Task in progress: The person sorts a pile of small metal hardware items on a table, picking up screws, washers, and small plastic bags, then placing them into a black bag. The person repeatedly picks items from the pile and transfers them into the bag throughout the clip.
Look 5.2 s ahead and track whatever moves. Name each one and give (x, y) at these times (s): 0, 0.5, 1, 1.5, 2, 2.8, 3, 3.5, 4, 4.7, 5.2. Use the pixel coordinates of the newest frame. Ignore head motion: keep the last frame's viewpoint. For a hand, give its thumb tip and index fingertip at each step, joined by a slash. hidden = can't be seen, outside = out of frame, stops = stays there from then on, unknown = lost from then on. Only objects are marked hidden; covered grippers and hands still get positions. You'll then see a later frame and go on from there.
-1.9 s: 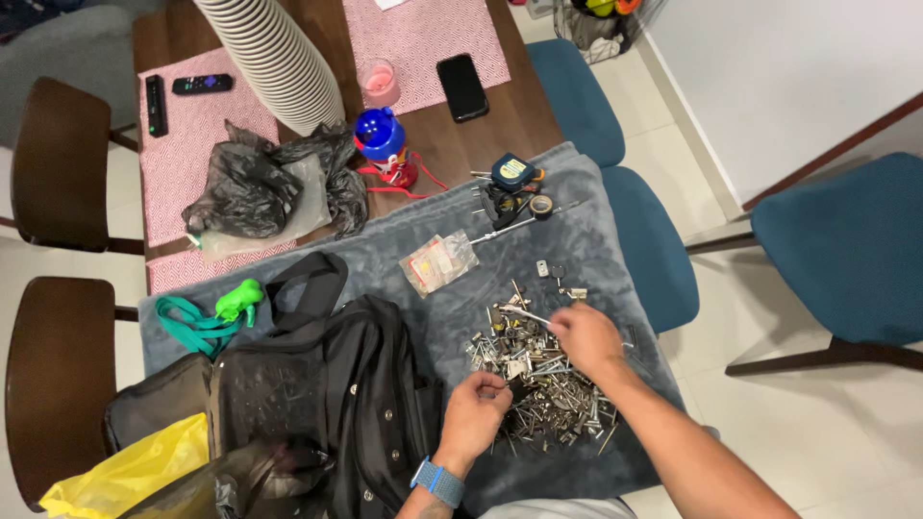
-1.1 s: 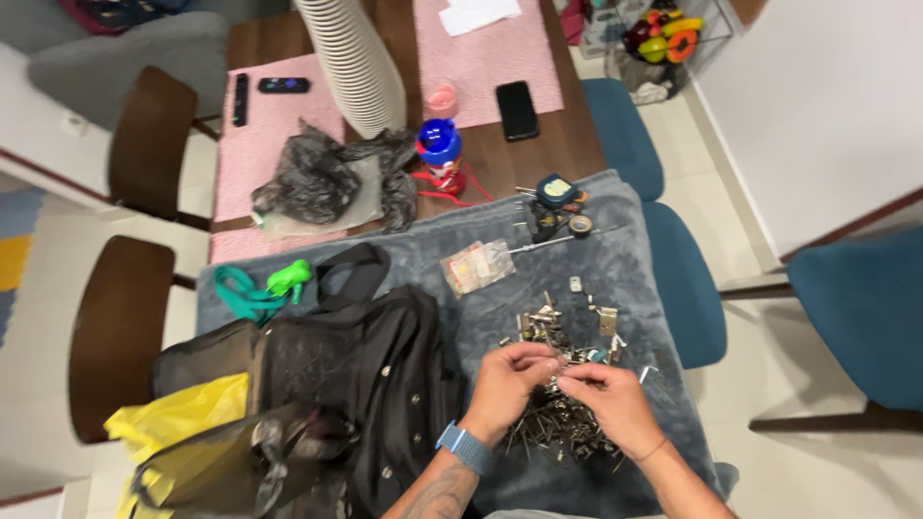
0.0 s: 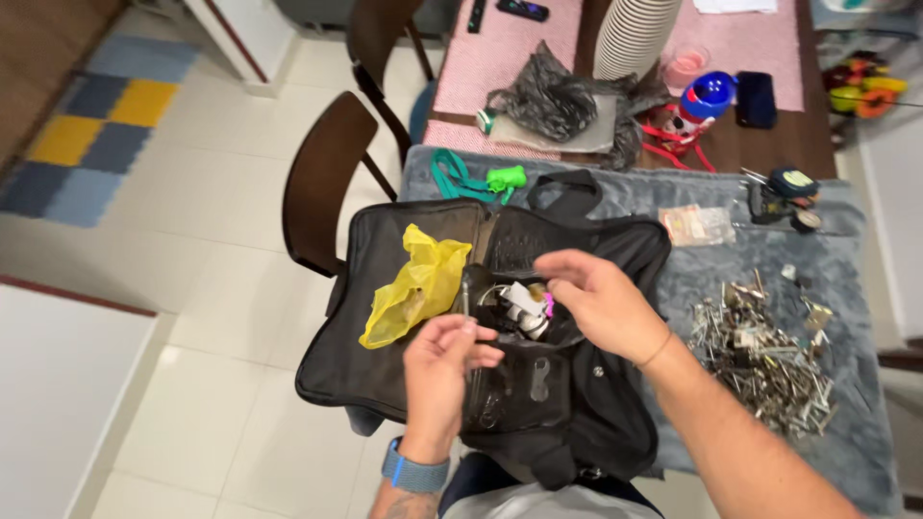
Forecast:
long thin metal rod: (639, 327) (602, 348) (623, 348) (588, 301) (587, 304) (560, 273) (553, 266) stops
black plastic bag with small items: (512, 308) (512, 308) (512, 308) (521, 292) (510, 264) (502, 268) (503, 270) (537, 267) (539, 277) (528, 293) (534, 295)
left hand: (467, 323)/(474, 320) (589, 370)/(598, 360) (561, 369)/(557, 367) (512, 305)/(497, 249) (486, 247)/(486, 226) (475, 243)/(477, 222) (476, 247)/(479, 226) (532, 258)/(541, 235) (539, 303)/(536, 267) (482, 279)/(479, 268) (511, 298)/(503, 287)
right hand: (554, 285)/(538, 268) (591, 397)/(582, 390) (617, 375)/(616, 371) (581, 319)/(576, 317) (578, 323)/(586, 318) (550, 310)/(542, 306) (560, 308)/(545, 291) (600, 300)/(594, 290) (553, 262)/(560, 261) (604, 284)/(593, 274) (579, 290)/(582, 275)

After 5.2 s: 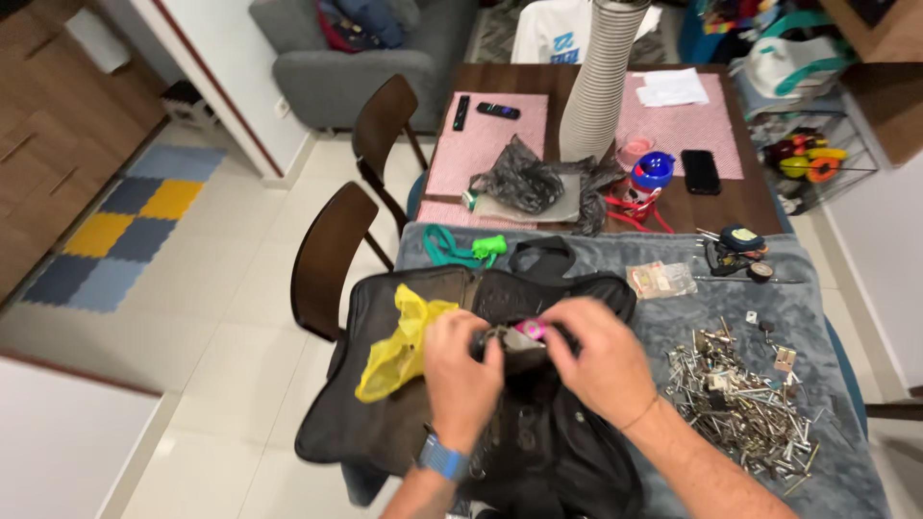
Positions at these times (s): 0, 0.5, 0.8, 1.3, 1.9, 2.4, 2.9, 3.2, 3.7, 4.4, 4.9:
black plastic bag with small items: (519, 350) (529, 364) stops
flat metal hinge plate: (785, 358) (785, 358) (785, 358) (785, 358) (785, 358) (785, 358) (785, 358) (785, 358) (799, 373) (754, 366) (754, 366)
small dark metal piece: (766, 332) (766, 332) (766, 332) (766, 332) (766, 332) (775, 342) (809, 338) hidden hidden hidden hidden
left hand: (494, 348)/(486, 336) (502, 374)/(491, 343) (517, 372)/(511, 345) (659, 453)/(660, 436) (755, 439)/(743, 421) (782, 421)/(765, 402) (756, 404)/(744, 395) (757, 407)/(745, 397) (761, 417)/(747, 410) (760, 465)/(759, 411) (762, 471)/(752, 418)
right hand: (551, 335)/(552, 322) (536, 384)/(546, 347) (532, 387)/(539, 357) (705, 469)/(717, 454) (833, 438)/(826, 427) (779, 360)/(779, 351) (800, 340)/(795, 334) (811, 367)/(805, 372) (798, 375)/(797, 372) (794, 425)/(789, 404) (797, 422)/(788, 410)

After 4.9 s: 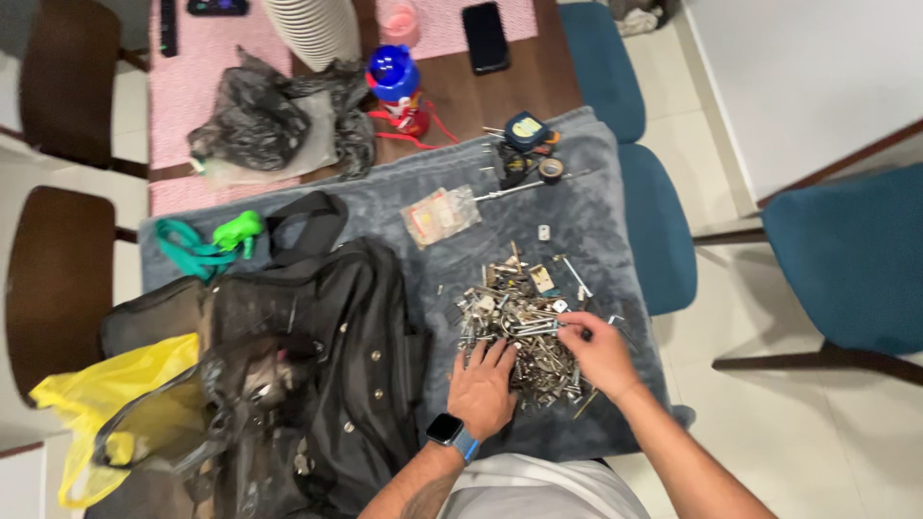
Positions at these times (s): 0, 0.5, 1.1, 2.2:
small white fitting: (494, 312) (494, 312) (493, 294) (519, 324)
left hand: (516, 396)/(510, 344) (478, 358)/(488, 357) (460, 361)/(464, 358) (420, 317)/(438, 307)
right hand: (558, 331)/(556, 317) (504, 339)/(493, 320) (492, 306)/(500, 293) (512, 316)/(505, 311)

